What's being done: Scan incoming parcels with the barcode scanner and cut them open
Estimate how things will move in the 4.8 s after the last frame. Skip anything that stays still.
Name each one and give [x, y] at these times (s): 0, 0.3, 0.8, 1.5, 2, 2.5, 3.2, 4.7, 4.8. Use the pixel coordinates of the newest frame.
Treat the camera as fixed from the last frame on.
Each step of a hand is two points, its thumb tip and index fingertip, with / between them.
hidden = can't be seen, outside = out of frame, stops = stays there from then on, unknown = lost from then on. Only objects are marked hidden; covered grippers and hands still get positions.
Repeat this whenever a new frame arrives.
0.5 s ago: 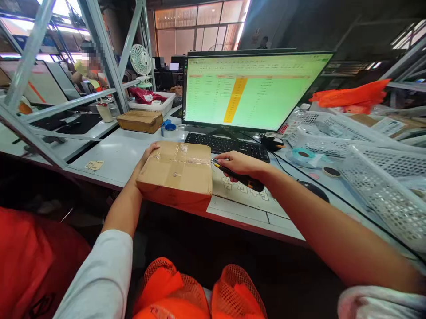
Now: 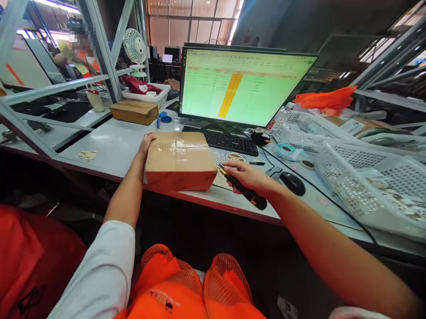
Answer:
taped cardboard box: [177, 159] [178, 155] [185, 161] [187, 160] [185, 159] [187, 162] [187, 169] [196, 166] [195, 166]
black and yellow utility knife: [243, 188] [259, 196] [233, 165] [244, 184] [240, 163] [248, 185] hidden [246, 179] [245, 179]
right hand: [224, 170]/[217, 168] [246, 175]/[241, 172] [218, 149]/[215, 151] [222, 162]/[218, 162] [215, 153]/[215, 153] [225, 163]/[224, 165] [171, 144]/[170, 147] [227, 174]/[229, 170] [230, 159]/[230, 158]

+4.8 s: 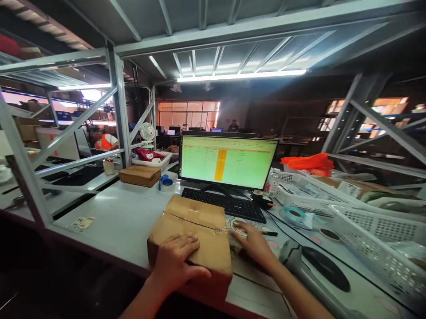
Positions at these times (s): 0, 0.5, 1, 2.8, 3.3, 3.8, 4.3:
taped cardboard box: [192, 243] [191, 245] [192, 232] [175, 248] [174, 237] [182, 259] [194, 274]
black and yellow utility knife: [257, 260] [250, 258] [241, 257] [241, 257] [241, 257] hidden hidden
left hand: [214, 279]/[201, 246] [215, 277]/[202, 246] [210, 265]/[200, 246] [166, 208]/[161, 206] [141, 182]/[138, 184] [140, 198]/[136, 207] [178, 211]/[175, 206]
right hand: [232, 229]/[233, 228] [190, 220]/[188, 214] [203, 179]/[207, 181] [205, 223]/[207, 226] [185, 208]/[180, 205] [225, 262]/[224, 251] outside/[262, 312]

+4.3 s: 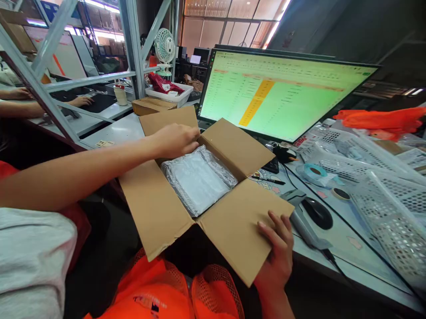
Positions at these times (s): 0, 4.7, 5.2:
small white product box: [198, 181] hidden [204, 265]

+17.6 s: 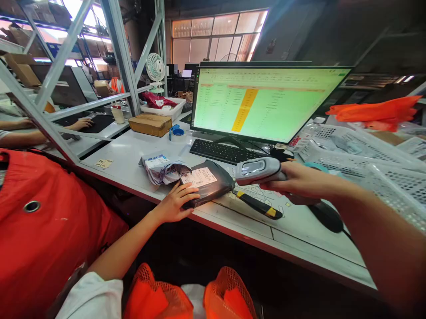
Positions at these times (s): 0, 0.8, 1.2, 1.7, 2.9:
gray barcode scanner: [261, 172] [297, 197] stops
dark gray plastic parcel: [205, 183] [183, 166] [176, 166] [176, 167] [203, 189]
left hand: [192, 210]/[200, 198] [164, 162]/[166, 167] [160, 165]/[161, 170] [160, 165]/[161, 170] [175, 166]/[178, 166]
right hand: [262, 176]/[265, 174] [301, 194]/[311, 186] [251, 172]/[255, 167] [243, 185]/[241, 178] [256, 208]/[255, 200]

